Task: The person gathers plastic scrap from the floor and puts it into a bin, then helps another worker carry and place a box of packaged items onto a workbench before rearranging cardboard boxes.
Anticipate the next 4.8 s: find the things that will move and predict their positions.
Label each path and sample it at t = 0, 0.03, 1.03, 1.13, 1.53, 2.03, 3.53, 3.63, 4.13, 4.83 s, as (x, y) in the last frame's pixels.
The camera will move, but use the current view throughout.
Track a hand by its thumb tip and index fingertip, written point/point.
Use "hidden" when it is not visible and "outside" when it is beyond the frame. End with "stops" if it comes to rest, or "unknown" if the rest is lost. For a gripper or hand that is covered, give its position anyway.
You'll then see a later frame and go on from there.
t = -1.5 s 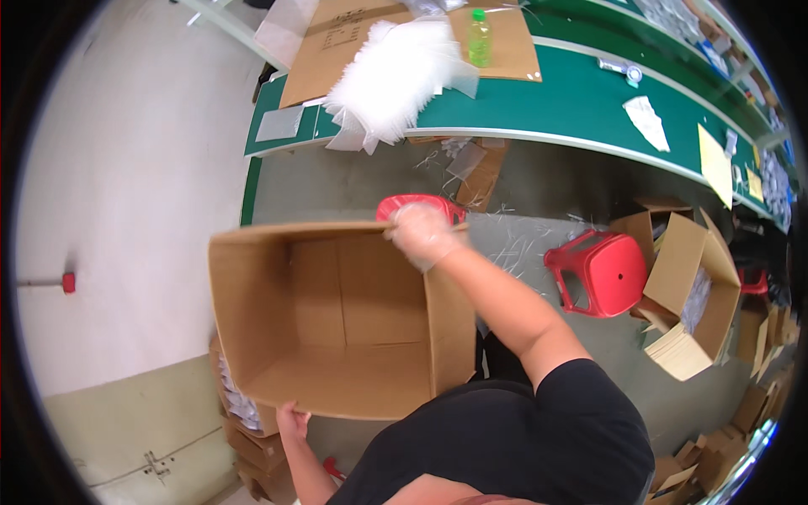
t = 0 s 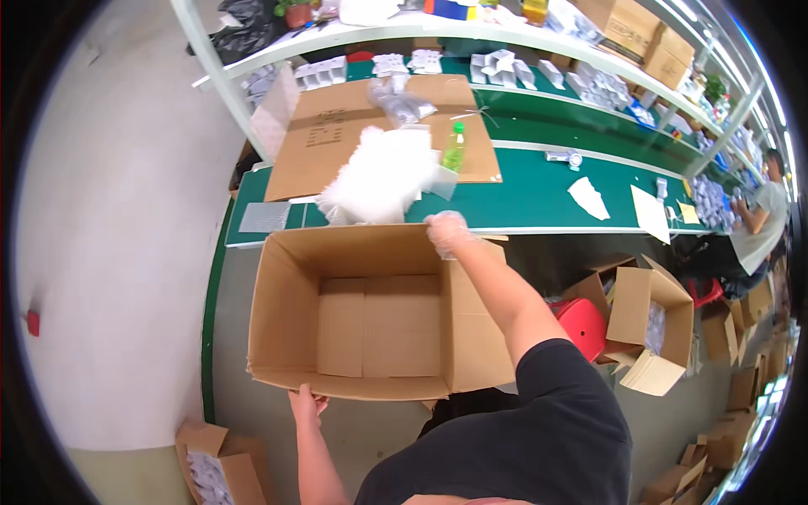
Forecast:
large empty cardboard box: (372, 313) (375, 311) (392, 290) (382, 293) (378, 295) hidden hidden hidden hidden hidden
cardboard box of packaged items: (650, 326) (650, 326) (667, 315) (661, 312) (658, 317) (658, 317) (654, 323) (649, 327) (644, 331) (644, 331)
left hand: (306, 384)/(305, 381) (308, 383)/(307, 381) (432, 335)/(418, 328) (428, 334)/(413, 329) (429, 311)/(405, 313) (578, 98)/(583, 103) (628, 119)/(632, 135) (620, 128)/(624, 142) (619, 152)/(618, 162) (598, 176)/(596, 182)
right hand: (437, 233)/(436, 228) (438, 234)/(437, 228) (637, 337)/(634, 340) (633, 348)/(629, 351) (589, 374)/(587, 378) (591, 310)/(590, 310) (642, 330)/(627, 333) (634, 332)/(623, 335) (623, 347)/(619, 347) (632, 351)/(617, 361)

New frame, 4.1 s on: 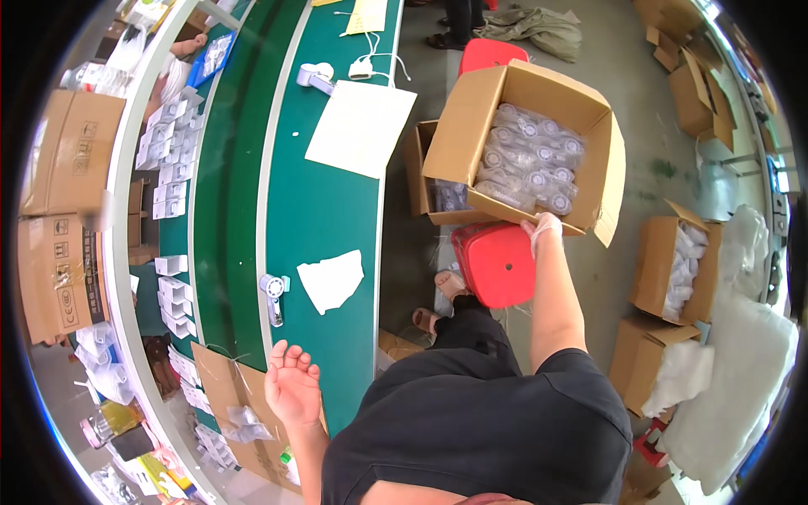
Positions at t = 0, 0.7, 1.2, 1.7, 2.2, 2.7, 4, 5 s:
cardboard box of packaged items: (528, 151) (531, 166) stops
red plastic stool: (497, 263) (497, 263) (497, 263) (488, 269) (490, 275) (553, 304) (611, 272) hidden
left hand: (268, 364)/(281, 344) (310, 363)/(316, 350) (386, 367)/(360, 356) (375, 369)/(355, 357) (378, 369)/(360, 366) (555, 395)/(541, 387) (544, 451)/(539, 446) (500, 444)/(482, 441)
right hand: (540, 211)/(537, 212) (556, 228)/(556, 237) (532, 315)/(535, 296) (509, 286)/(505, 275) (507, 287)/(505, 280) (586, 310)/(589, 300) (620, 311)/(620, 308) (468, 270)/(466, 264)

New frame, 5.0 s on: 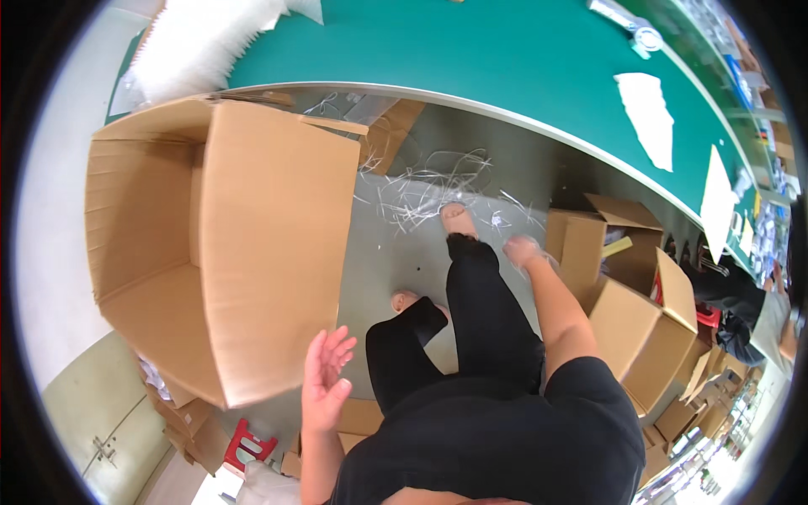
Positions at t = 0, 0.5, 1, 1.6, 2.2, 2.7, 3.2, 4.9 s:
bubble wrap pouch: (376, 119) (376, 119) (376, 119) (399, 142) (377, 193) (382, 196) (390, 196) (379, 258)
bubble wrap pouch: (413, 82) (413, 82) (413, 82) (413, 82) (413, 82) (411, 151) (391, 172) (383, 248)
left hand: (352, 382)/(330, 330) (331, 287)/(277, 286) (348, 263)/(312, 259) (394, 186)/(384, 183) (383, 213)/(367, 210) (378, 205)/(376, 205) (376, 208)/(391, 212) (382, 274)/(381, 272)
right hand: (511, 250)/(513, 246) (430, 144)/(430, 133) (397, 115)/(395, 100) (420, 154)/(419, 155) (413, 102)/(410, 88) (426, 142)/(423, 133) (409, 186)/(404, 185) (411, 210)/(395, 194)

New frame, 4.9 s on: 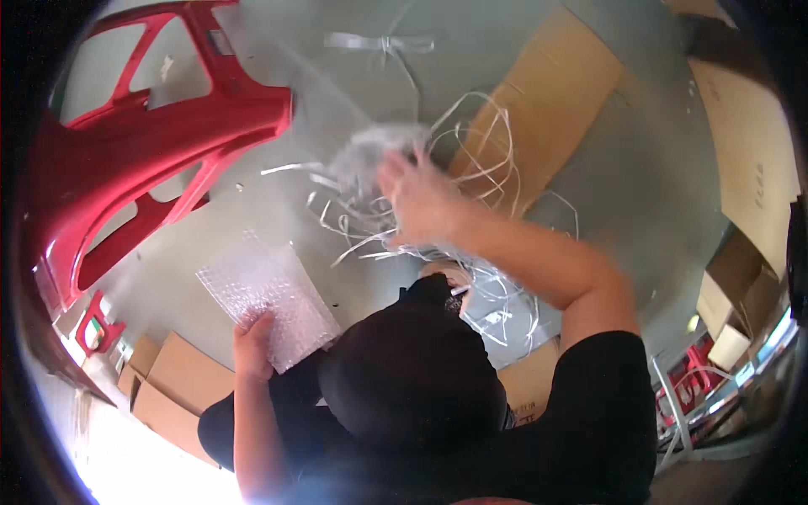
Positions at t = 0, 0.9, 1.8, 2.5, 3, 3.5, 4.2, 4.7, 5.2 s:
bubble wrap pouch: (271, 303) (247, 262) (263, 260) (309, 230) (275, 238) (264, 243) (301, 226) (438, 189) (442, 179)
bubble wrap pouch: (288, 290) (283, 284) (274, 286) (318, 281) (291, 281) (280, 268) (332, 268) (486, 231) (481, 250)
bundle of clear plastic strips: (423, 208) (514, 287) (491, 173) (550, 248) (480, 212) (511, 194) (562, 257) (517, 202) (537, 225)
flat cardboard piece: (537, 116) (537, 116) (537, 116) (537, 116) (537, 116) (537, 116) (537, 116) (458, 154) (493, 164)
left hand: (269, 317)/(271, 306) (245, 287)/(247, 274) (251, 287)/(244, 262) (304, 257)/(305, 230) (281, 265)/(279, 231) (261, 274)/(258, 247) (295, 253)/(301, 233) (445, 209)/(449, 198) (435, 186)/(440, 171)
right hand: (390, 230)/(384, 173) (547, 328)/(550, 324) (483, 175)/(498, 175) (547, 270)/(552, 261) (491, 252)/(490, 243) (550, 194)/(556, 186) (558, 255)/(564, 250) (533, 229)/(535, 222) (544, 254)/(555, 247)

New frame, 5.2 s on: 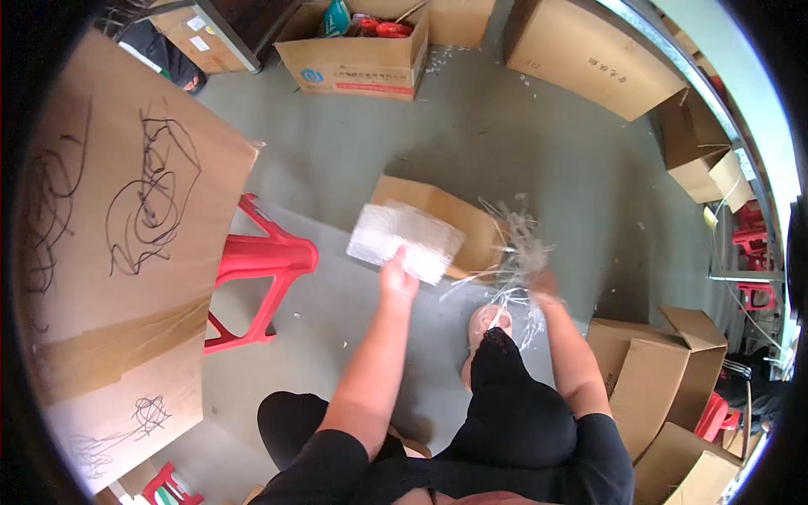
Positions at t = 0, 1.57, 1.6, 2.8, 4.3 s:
bubble wrap pouch: (404, 242) outside outside hidden hidden
bundle of clear plastic strips: (518, 259) outside outside (53, 377) (35, 244)
flat cardboard piece: (436, 223) outside outside hidden hidden
left hand: (401, 247)/(402, 241) outside outside unknown
right hand: (534, 272)/(541, 263) outside outside unknown

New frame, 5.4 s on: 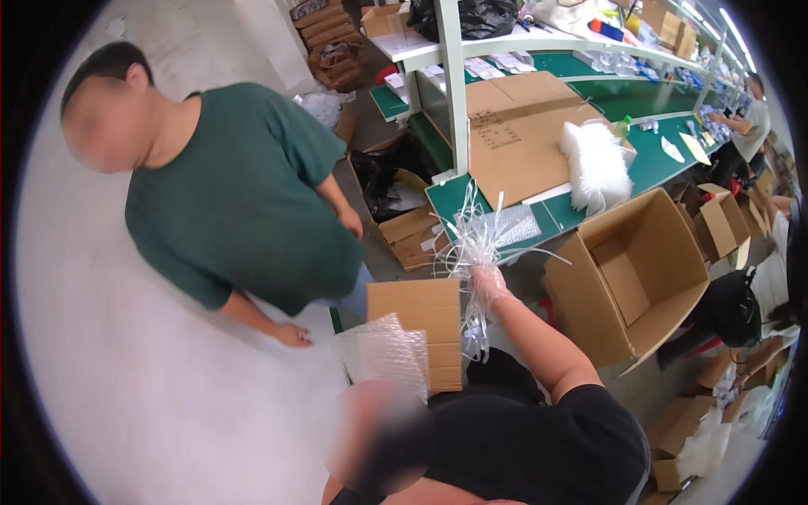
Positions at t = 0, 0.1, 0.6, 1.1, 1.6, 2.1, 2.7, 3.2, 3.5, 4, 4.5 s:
bubble wrap pouch: (379, 357) (396, 334) (407, 258) (385, 255) (356, 217) (393, 172) (566, 141) (605, 184) (605, 184) hidden hidden
bubble wrap pouch: (404, 360) (422, 339) (438, 262) (395, 249) (369, 213) (408, 185) (563, 149) (602, 193) (602, 193) hidden hidden
bundle of clear plastic strips: (475, 246) (470, 223) (394, 157) (397, 153) (408, 158) hidden hidden hidden hidden hidden hidden
flat cardboard piece: (417, 328) (432, 312) (425, 256) (377, 245) (362, 209) (429, 162) (637, 308) (644, 300) (674, 345) (638, 456) (680, 407)
left hand: (385, 388)/(381, 371) (402, 371)/(400, 359) (430, 308)/(422, 306) (396, 287)/(391, 289) (357, 246)/(354, 243) (383, 205)/(389, 195) (551, 166)/(553, 150) (617, 289)/(632, 289) (674, 275)/(695, 258) (639, 324)/(646, 326) (682, 392)/(687, 383)
right hand: (472, 268)/(471, 274) (468, 244)/(468, 251) (391, 149)/(396, 154) (393, 153)/(406, 151) (412, 146)/(417, 146) (440, 182)/(446, 188) (640, 357)/(640, 348) (619, 318)/(649, 317) (655, 388)/(660, 402) (611, 503)/outside (639, 447)/(637, 443)

